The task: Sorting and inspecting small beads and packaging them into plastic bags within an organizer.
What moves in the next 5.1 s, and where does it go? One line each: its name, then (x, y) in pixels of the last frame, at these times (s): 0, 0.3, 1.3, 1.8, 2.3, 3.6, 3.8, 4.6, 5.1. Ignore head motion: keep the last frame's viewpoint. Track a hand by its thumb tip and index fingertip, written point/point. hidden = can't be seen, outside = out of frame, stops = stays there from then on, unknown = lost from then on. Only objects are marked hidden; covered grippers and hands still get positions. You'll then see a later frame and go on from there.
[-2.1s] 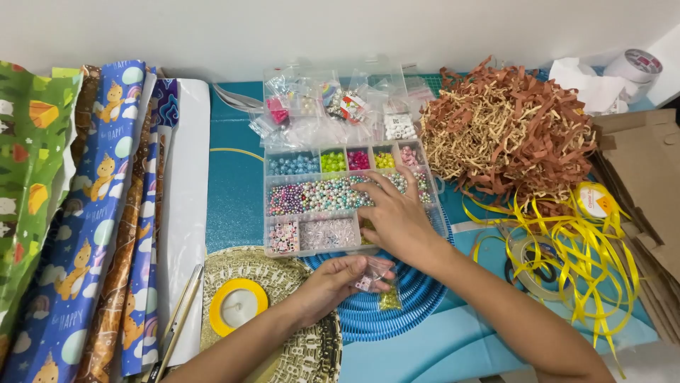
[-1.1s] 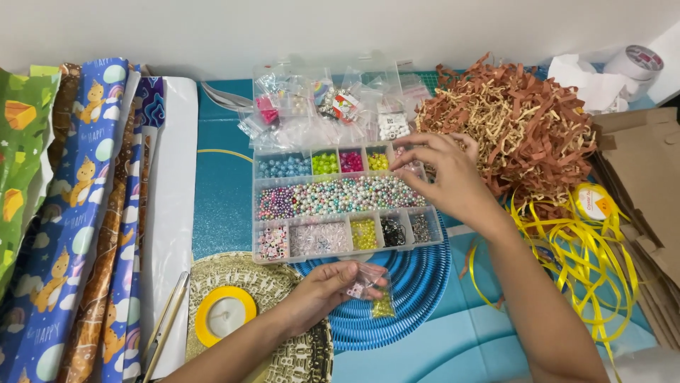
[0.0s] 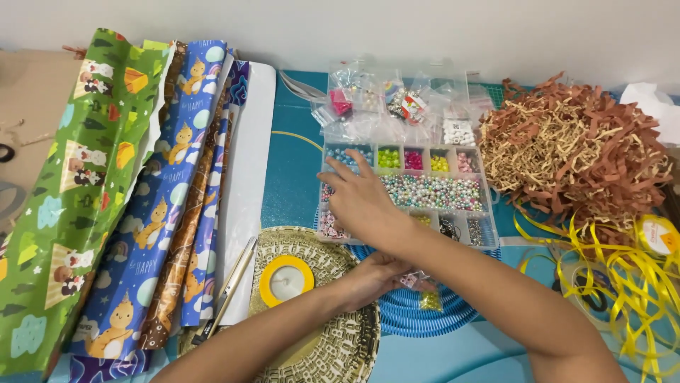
left hand: (420, 258)/(434, 252) (421, 260)/(430, 242) (415, 259)/(433, 267) (417, 260)/(435, 265) (417, 259)/(437, 256) (419, 263)/(436, 253) (423, 265)/(438, 256) (418, 265)/(433, 259) (417, 261)/(437, 265)
right hand: (335, 225)/(339, 214) (335, 220)/(336, 214) (435, 254)/(430, 251) (436, 258)/(428, 252) (442, 252)/(428, 251) (352, 239)/(330, 222) (341, 231)/(339, 224) (351, 222)/(351, 224) (368, 219)/(363, 212)

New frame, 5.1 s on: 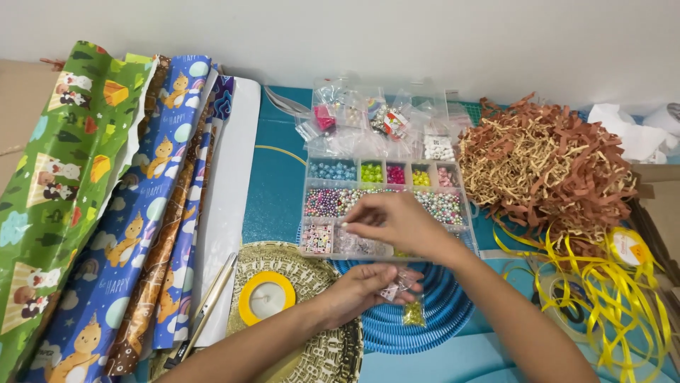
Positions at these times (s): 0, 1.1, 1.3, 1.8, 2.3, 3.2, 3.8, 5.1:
small clear bag of white and pink beads: (395, 286) (397, 285) (396, 285) (399, 284) (397, 284) (399, 282) (400, 284) (383, 275)
small white cube bead: (344, 226) (414, 265) (413, 268) (420, 259) (416, 267) hidden hidden hidden
left hand: (396, 274)/(417, 277) (397, 272)/(418, 275) (397, 273)/(418, 275) (398, 271)/(419, 275) (397, 273)/(418, 277) (398, 270)/(420, 273) (399, 270)/(419, 276) (369, 249)/(384, 243)
right hand: (347, 232)/(343, 225) (423, 267)/(416, 262) (422, 269)/(413, 264) (424, 264)/(415, 243) (422, 269)/(411, 248) (437, 252)/(426, 242) (443, 277)/(436, 274) (392, 293)/(390, 287)

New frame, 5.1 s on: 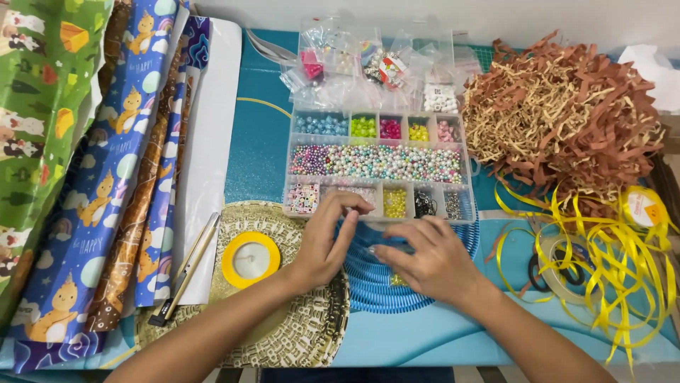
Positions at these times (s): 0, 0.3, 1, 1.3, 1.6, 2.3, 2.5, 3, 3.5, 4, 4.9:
small clear bag of white and pink beads: (370, 239) (371, 240) (374, 245) (390, 239) (388, 241) (385, 253) stops
left hand: (353, 212)/(370, 205) (361, 220)/(378, 216) (363, 225)/(382, 219) (396, 261)/(395, 219) (393, 260)/(400, 231) (385, 232)/(403, 239) (384, 230)/(400, 233) (385, 238)/(383, 217) (385, 233)/(398, 232) stops
right hand: (380, 258)/(378, 251) (381, 257)/(381, 250) (380, 259)/(384, 257) (411, 234)/(404, 242) (407, 238)/(405, 232) (395, 216)/(390, 211) (325, 206)/(321, 199) (295, 218)/(301, 202) (296, 211)/(310, 201) (302, 209)/(314, 201) (301, 208)/(314, 203)

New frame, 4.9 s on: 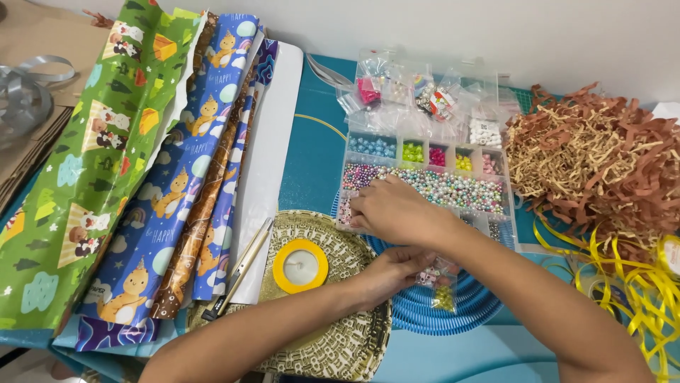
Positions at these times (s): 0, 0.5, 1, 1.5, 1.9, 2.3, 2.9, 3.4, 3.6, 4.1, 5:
small white cube bead: hidden hidden hidden hidden hidden (364, 223) (354, 224) (365, 198) (422, 211) (453, 258) (456, 259)
left hand: (432, 251)/(443, 256) (438, 253)/(451, 256) (437, 253)/(451, 254) (435, 255)/(449, 257) (434, 255)/(447, 257) (436, 253)/(450, 257) (436, 251)/(450, 261) (435, 250)/(450, 255) (435, 249)/(453, 258) (438, 264)/(455, 268) (439, 265)/(455, 266)
right hand: (351, 222)/(362, 219) (361, 241)/(359, 226) (352, 227)/(362, 225) (355, 227)/(358, 226) (357, 234)/(359, 230) (361, 238)/(359, 226) (353, 232)/(357, 226) (365, 202)/(364, 194) (423, 213)/(418, 204) (457, 260)/(452, 250) (461, 263)/(450, 252)

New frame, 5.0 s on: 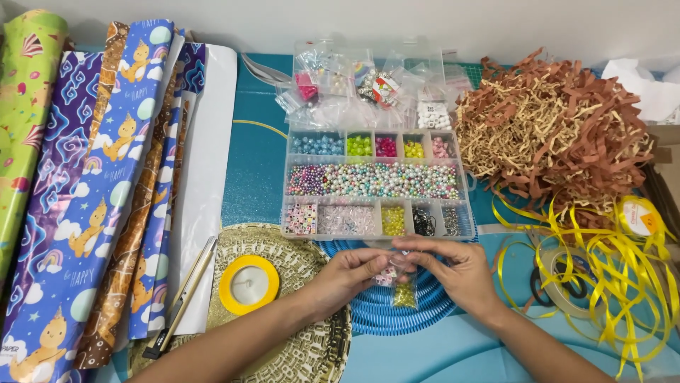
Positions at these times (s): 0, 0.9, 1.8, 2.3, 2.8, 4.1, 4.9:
left hand: (388, 262)/(406, 261) (389, 263)/(407, 264) (391, 264)/(409, 263) (390, 266)/(407, 266) (386, 258)/(408, 260) (386, 252)/(403, 244) (385, 253)/(405, 246)
right hand: (410, 257)/(399, 247) (409, 260)/(389, 242) (409, 258)/(384, 234) (405, 266)/(375, 239) (382, 230)/(370, 218) (293, 230)/(305, 226) (311, 237)/(301, 229)

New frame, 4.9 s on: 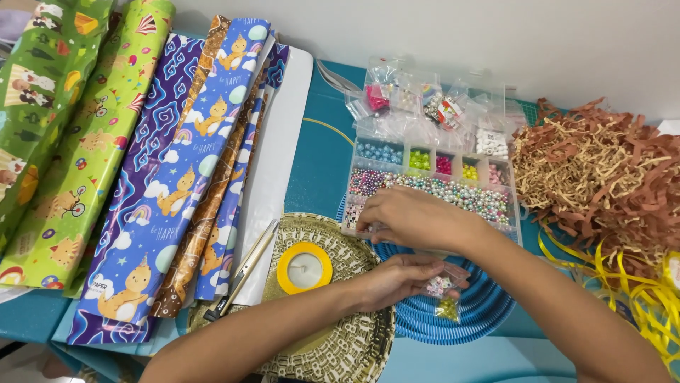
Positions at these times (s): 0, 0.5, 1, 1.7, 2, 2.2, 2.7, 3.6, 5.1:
small clear bag of white and pink beads: (442, 283) (443, 284) (442, 284) (443, 287) (446, 282) (446, 281) (444, 280) (453, 268) (438, 299)
left hand: (445, 265)/(459, 263) (447, 265)/(463, 275) (447, 265)/(463, 274) (448, 273)/(464, 278) (448, 272)/(465, 278) (446, 270)/(461, 274) (445, 264)/(462, 265) (461, 291)/(465, 272) (426, 259)/(436, 245)
right hand: (373, 239)/(362, 230) (362, 236)/(364, 231) (362, 233)/(366, 231) (462, 253)/(456, 245) (465, 266)/(456, 259) (466, 269)/(458, 261) (466, 264)/(456, 256) (479, 262)/(480, 260) (470, 282)/(466, 264)

